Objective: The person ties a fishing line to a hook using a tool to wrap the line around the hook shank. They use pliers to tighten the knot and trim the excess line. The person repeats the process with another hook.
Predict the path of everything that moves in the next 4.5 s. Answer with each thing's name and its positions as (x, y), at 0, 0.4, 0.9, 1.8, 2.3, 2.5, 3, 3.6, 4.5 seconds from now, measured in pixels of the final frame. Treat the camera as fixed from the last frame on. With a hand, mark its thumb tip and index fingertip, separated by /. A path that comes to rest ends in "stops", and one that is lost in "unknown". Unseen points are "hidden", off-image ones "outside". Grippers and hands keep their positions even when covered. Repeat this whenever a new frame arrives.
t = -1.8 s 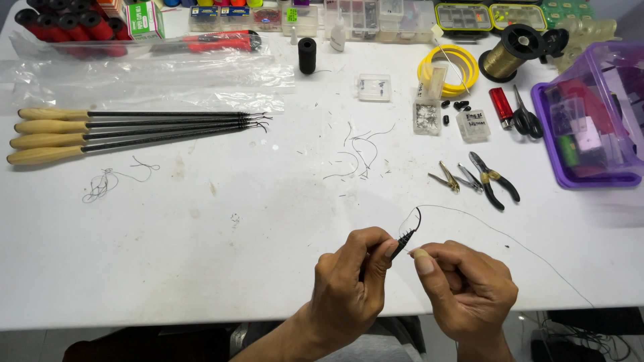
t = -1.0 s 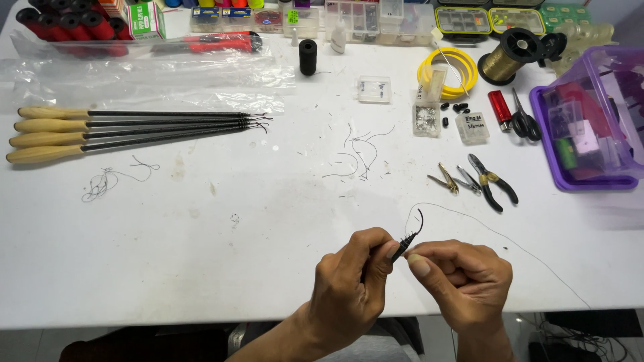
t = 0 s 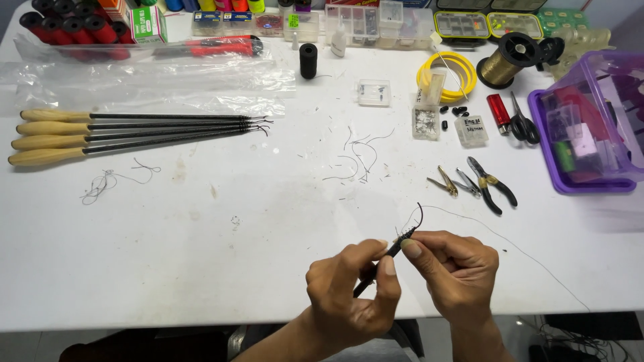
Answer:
black rod with curved tip: (388, 255) (396, 242) (371, 236) (377, 251) (379, 253) (377, 252) (381, 252) (381, 251) (374, 259)
left hand: (386, 259)/(383, 246) (394, 252)/(394, 234) (373, 254)/(373, 228) (365, 258)/(385, 245) (371, 260)/(396, 253) (377, 265)/(383, 253) (378, 257)/(392, 274) (378, 253)/(387, 284) (389, 268)/(377, 267)
right hand: (407, 246)/(406, 245) (405, 241)/(401, 241) (439, 253)/(436, 262) (452, 257)/(447, 262) (449, 261)/(445, 265) stops

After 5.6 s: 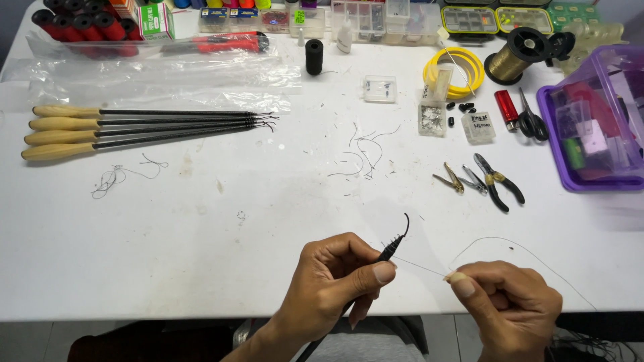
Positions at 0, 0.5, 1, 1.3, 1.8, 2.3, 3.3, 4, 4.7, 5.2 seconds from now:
black rod with curved tip: (383, 256) (382, 271) (384, 264) (385, 265) (387, 260) (391, 261) (401, 236) (401, 237) (390, 253) (392, 256)
thin dark line: (478, 239) (471, 238) (471, 240) (470, 254) (447, 274) (443, 274) (499, 264) (463, 266) (459, 276) (445, 270)
gold nail clipper: (452, 180) (452, 180) (452, 180) (452, 180) (452, 180) (452, 180) (449, 180) (478, 240) (447, 254) (448, 258)
left hand: (389, 269)/(376, 276) (395, 284)/(380, 273) (388, 278)/(383, 271) (385, 273)/(381, 283) (381, 265)/(387, 278) (394, 273)/(400, 271) (421, 242)/(418, 253) (421, 242)/(419, 251) (399, 248)/(404, 240) (405, 250)/(410, 243)
right hand: (455, 278)/(454, 284) (449, 279)/(446, 285) (455, 275)/(453, 280) (456, 276)/(453, 278) (455, 274)/(452, 276) (452, 275)/(447, 277) (442, 182)/(450, 178) (483, 262)/(498, 216) (446, 278)/(478, 241) (454, 277)/(476, 240)

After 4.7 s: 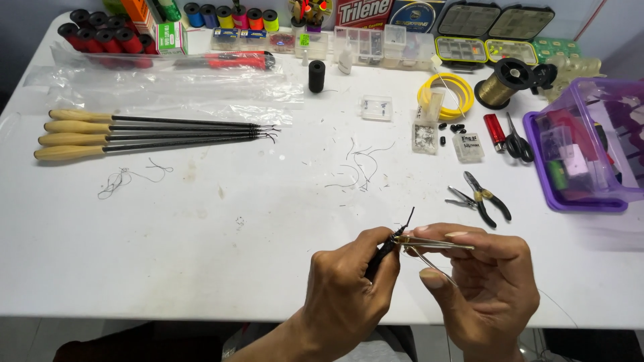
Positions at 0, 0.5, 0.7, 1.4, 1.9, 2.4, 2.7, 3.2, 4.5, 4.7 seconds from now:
thin dark line: (443, 277) (430, 271) hidden hidden hidden hidden (453, 277) hidden hidden hidden
gold nail clipper: (428, 248) (430, 253) (433, 259) (430, 262) (432, 259) (428, 260) (423, 261) (437, 266) (428, 264) (429, 264)
right hand: (430, 276)/(459, 244) (438, 277)/(458, 244) (442, 283)/(465, 252) (439, 288)/(463, 261) (437, 286)/(467, 257) (428, 284)/(458, 259) (422, 283)/(451, 262) (442, 287)/(470, 264) (434, 288)/(462, 263) (433, 286)/(460, 265)

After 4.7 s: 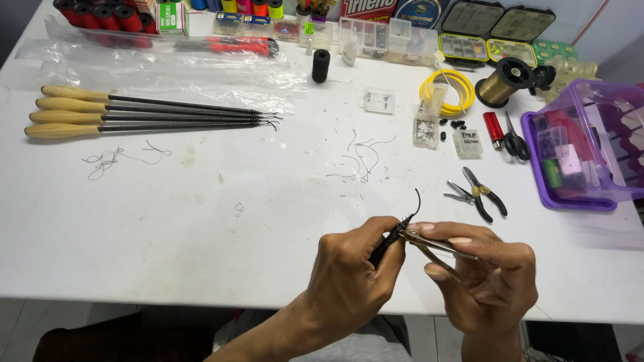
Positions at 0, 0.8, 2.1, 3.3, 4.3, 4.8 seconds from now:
black rod with curved tip: (386, 242) (366, 222) (367, 243) (373, 250) (375, 252) (377, 257)
thin dark line: hidden (452, 258) (435, 257) (440, 262) (437, 264) (429, 267)
gold nail clipper: (433, 246) (471, 177) (441, 209) stops
left hand: (396, 239)/(401, 235) (381, 222)/(378, 230) (384, 255)/(350, 257) (378, 264)/(363, 271) (380, 265)/(365, 270) (384, 270)/(367, 275)
right hand: (435, 270)/(463, 248) (460, 191)/(477, 175) (445, 257)/(439, 264) (451, 262)/(446, 266) (448, 264)/(443, 266) (440, 268)/(435, 270)

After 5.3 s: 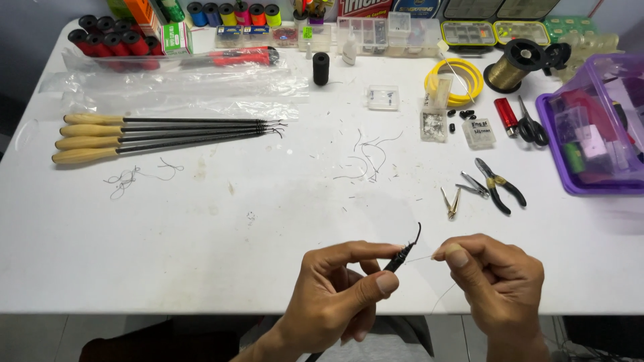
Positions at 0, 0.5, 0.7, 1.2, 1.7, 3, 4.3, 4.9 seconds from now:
black rod with curved tip: (392, 265) (392, 257) (378, 248) (374, 252) (379, 254) (381, 241) (368, 255) (370, 253)
thin dark line: (435, 257) (409, 279) (402, 293) (443, 264) (454, 267) (472, 281) (489, 277) (501, 276)
left hand: (392, 281)/(402, 254) (395, 266)/(391, 238) (382, 262)/(381, 231) (364, 258)/(391, 245) (376, 266)/(382, 277) (372, 252)/(374, 237) (379, 273)/(353, 265) (378, 273)/(358, 269)
right hand: (453, 251)/(439, 259) (426, 279)/(417, 282) (412, 301)/(403, 298) (454, 268)/(453, 262) (466, 271)/(465, 268) (487, 280)/(483, 281) (493, 280)/(498, 274) (508, 279)/(512, 276)

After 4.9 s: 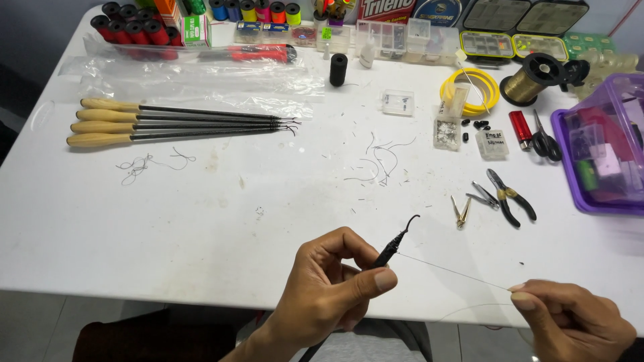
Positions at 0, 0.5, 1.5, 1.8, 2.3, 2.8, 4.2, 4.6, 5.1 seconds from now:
black rod with curved tip: (383, 257) (378, 261) (391, 265) (388, 270) (394, 268) (398, 267) (369, 194) (368, 198) (370, 200)
thin dark line: (510, 290) (503, 285) (486, 287) (485, 286) (472, 285) (468, 283) (414, 224) stops
long metal needle: (473, 86) (473, 86) (473, 86) (473, 86) (473, 86) (473, 86) (487, 69) (441, 83) (437, 87)
left hand: (391, 278)/(370, 273) (384, 276)/(373, 270) (386, 270)/(396, 290) (395, 283)/(384, 278) (398, 285)/(388, 277) (405, 282)/(404, 279) (385, 195)/(384, 207) stops
right hand: (518, 293)/(522, 291) (510, 290)/(515, 283) (493, 292)/(496, 287) (490, 291)/(496, 287) (478, 290)/(485, 287) (475, 288)/(482, 283) (487, 87)/(491, 93) (450, 107)/(451, 110) (443, 109)/(445, 113)

